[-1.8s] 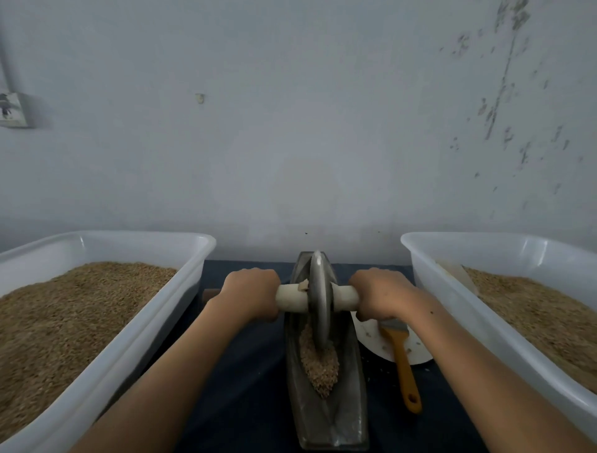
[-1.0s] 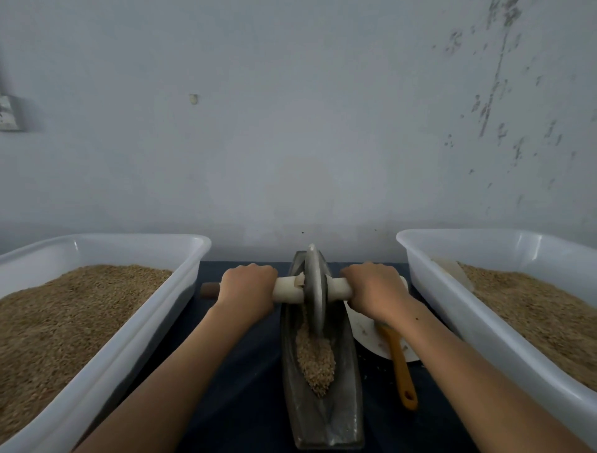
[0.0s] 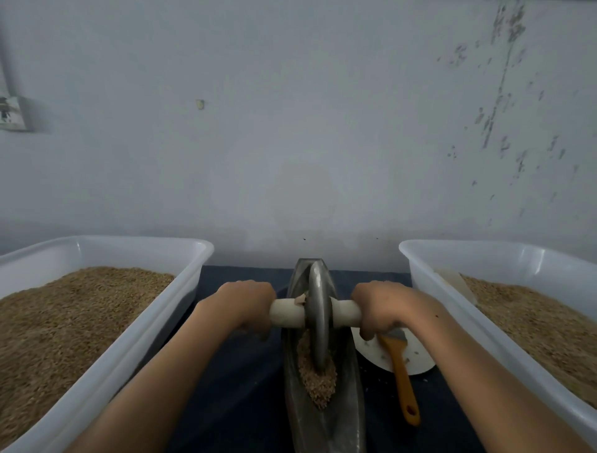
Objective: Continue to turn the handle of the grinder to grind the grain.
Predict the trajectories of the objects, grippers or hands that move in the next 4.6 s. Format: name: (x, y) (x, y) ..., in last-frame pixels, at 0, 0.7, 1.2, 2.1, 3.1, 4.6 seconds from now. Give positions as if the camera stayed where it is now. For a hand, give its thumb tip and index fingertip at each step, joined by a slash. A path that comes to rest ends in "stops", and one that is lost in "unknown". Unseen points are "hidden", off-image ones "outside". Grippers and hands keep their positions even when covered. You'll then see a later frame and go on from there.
metal grinding wheel with white-wrapped handle: (319, 313) (319, 312) (318, 298) (319, 309) (319, 310) (318, 304)
left hand: (263, 334)/(267, 310) (263, 327)/(265, 301) (270, 295)/(271, 284) (266, 318)/(269, 298) (264, 321)/(262, 300) (267, 305)/(268, 289)
right hand: (362, 334)/(354, 315) (360, 331)/(353, 311) (354, 304)/(347, 293) (360, 328)/(353, 310) (359, 325)/(353, 310) (355, 316)/(352, 303)

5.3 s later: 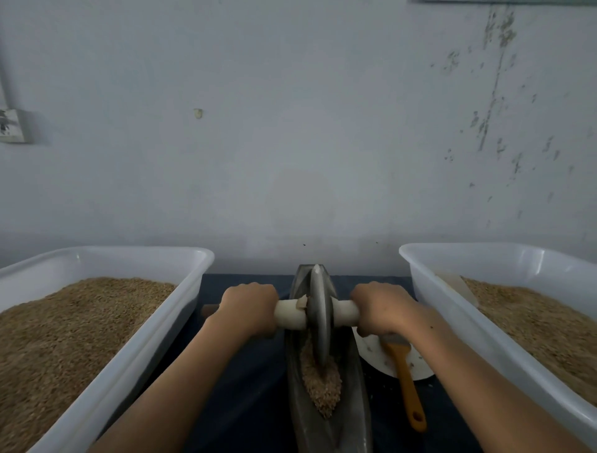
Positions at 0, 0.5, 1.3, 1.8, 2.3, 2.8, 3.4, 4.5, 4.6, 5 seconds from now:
left hand: (269, 322)/(268, 302) (264, 346)/(263, 323) (266, 338)/(264, 313) (269, 328)/(269, 304) (271, 310)/(269, 294) (270, 323)/(268, 302) (268, 339)/(267, 316) (278, 302)/(276, 288) (273, 316)/(274, 297) (273, 323)/(271, 301)
right hand: (359, 325)/(355, 311) (364, 344)/(356, 325) (362, 337)/(355, 321) (362, 334)/(357, 317) (356, 310)/(349, 301) (359, 327)/(353, 312) (365, 341)/(359, 323) (356, 306)/(349, 299) (360, 318)/(354, 305) (362, 328)/(356, 313)

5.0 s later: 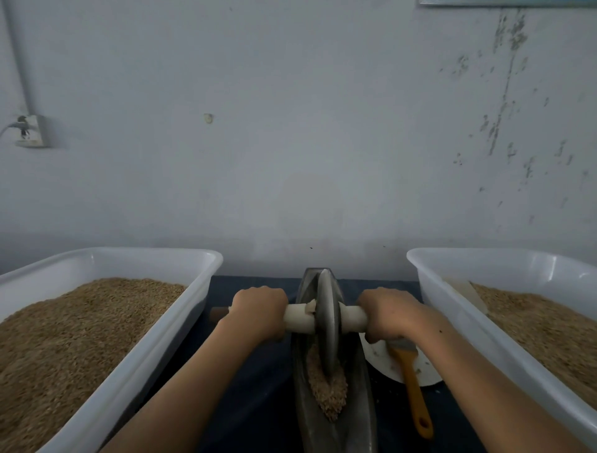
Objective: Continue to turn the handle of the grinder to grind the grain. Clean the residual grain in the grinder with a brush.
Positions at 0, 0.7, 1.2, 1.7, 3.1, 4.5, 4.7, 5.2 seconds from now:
metal grinding wheel with white-wrapped handle: (328, 319) (327, 326) (328, 325) (328, 324) (291, 291) (289, 291) (293, 292) (293, 294)
orange-handled brush: (409, 377) (409, 377) (409, 377) (409, 377) (342, 334) (337, 275) (335, 289) (335, 290)
left hand: (279, 325)/(278, 304) (278, 339)/(279, 311) (286, 339)/(288, 311) (297, 319)/(287, 307) (269, 308)/(256, 305) (269, 312)/(257, 310) (272, 313)/(259, 311) (276, 314)/(260, 311)
right hand: (368, 332)/(362, 317) (370, 345)/(364, 327) (373, 337)/(352, 308) (411, 388)/(382, 369) (325, 304)/(338, 316) (329, 274)/(329, 284) (326, 288)/(326, 297) (327, 295)/(325, 299)

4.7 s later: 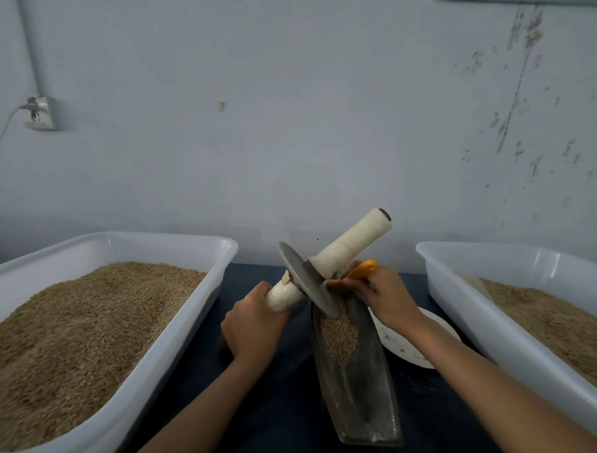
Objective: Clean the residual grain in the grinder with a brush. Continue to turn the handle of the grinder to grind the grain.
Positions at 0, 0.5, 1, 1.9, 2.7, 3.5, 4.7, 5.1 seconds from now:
metal grinding wheel with white-wrapped handle: (310, 279) (310, 281) (307, 280) (308, 286) (328, 277) (341, 297) (340, 298) (339, 309)
orange-handled brush: (350, 277) (351, 279) (397, 282) (419, 353) (423, 369) stops
left hand: (289, 299)/(277, 296) (294, 299)/(278, 297) (290, 299)/(277, 296) (290, 302)/(276, 298) (298, 285)/(287, 281) (312, 292)/(302, 287) (306, 291)/(302, 282) (298, 314)/(296, 297)
right hand: (342, 277)/(341, 285) (344, 283)/(341, 287) (393, 273)/(386, 276) (437, 378)/(411, 349) (393, 284)/(366, 257) (363, 298)/(349, 276) (370, 294)/(364, 281) (378, 310)/(365, 299)

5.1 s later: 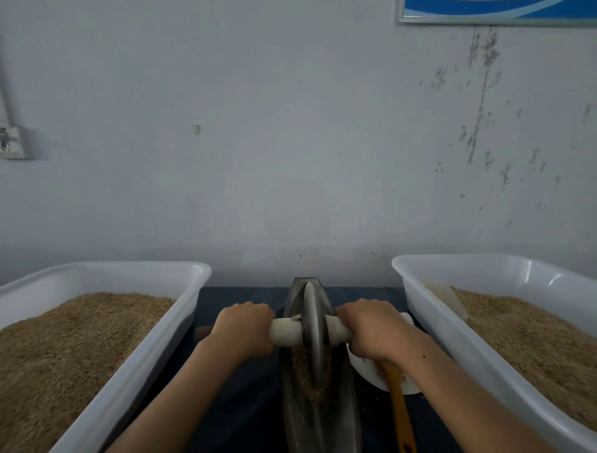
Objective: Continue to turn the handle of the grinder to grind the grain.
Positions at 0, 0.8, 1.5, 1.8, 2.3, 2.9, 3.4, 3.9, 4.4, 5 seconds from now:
left hand: (271, 340)/(270, 321) (267, 349)/(266, 327) (270, 348)/(268, 327) (279, 317)/(275, 306) (273, 335)/(271, 318) (270, 348)/(268, 328) (271, 339)/(268, 323) (275, 319)/(272, 309) (274, 325)/(271, 313) (272, 340)/(269, 321)
right hand: (352, 331)/(339, 320) (349, 330)/(335, 321) (356, 335)/(342, 326) (344, 313)/(335, 302) (354, 326)/(342, 319) (357, 329)/(344, 323) (355, 328)/(345, 321) (347, 314)/(338, 305) (348, 318)/(338, 311) (355, 330)/(343, 321)

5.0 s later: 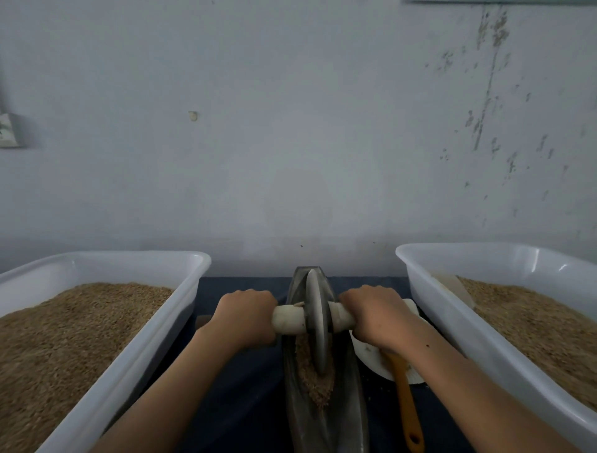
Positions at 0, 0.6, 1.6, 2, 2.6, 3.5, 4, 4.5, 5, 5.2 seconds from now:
left hand: (274, 330)/(270, 311) (272, 340)/(270, 318) (279, 310)/(274, 300) (272, 338)/(269, 315) (271, 342)/(268, 317) (271, 329)/(267, 310) (271, 338)/(266, 317) (273, 325)/(268, 307) (275, 313)/(271, 302) (275, 315)/(272, 301)
right hand: (359, 319)/(346, 310) (360, 322)/(351, 314) (352, 305)/(342, 294) (360, 324)/(349, 317) (360, 332)/(346, 320) (358, 324)/(345, 315) (359, 338)/(349, 326) (351, 310)/(343, 305) stops

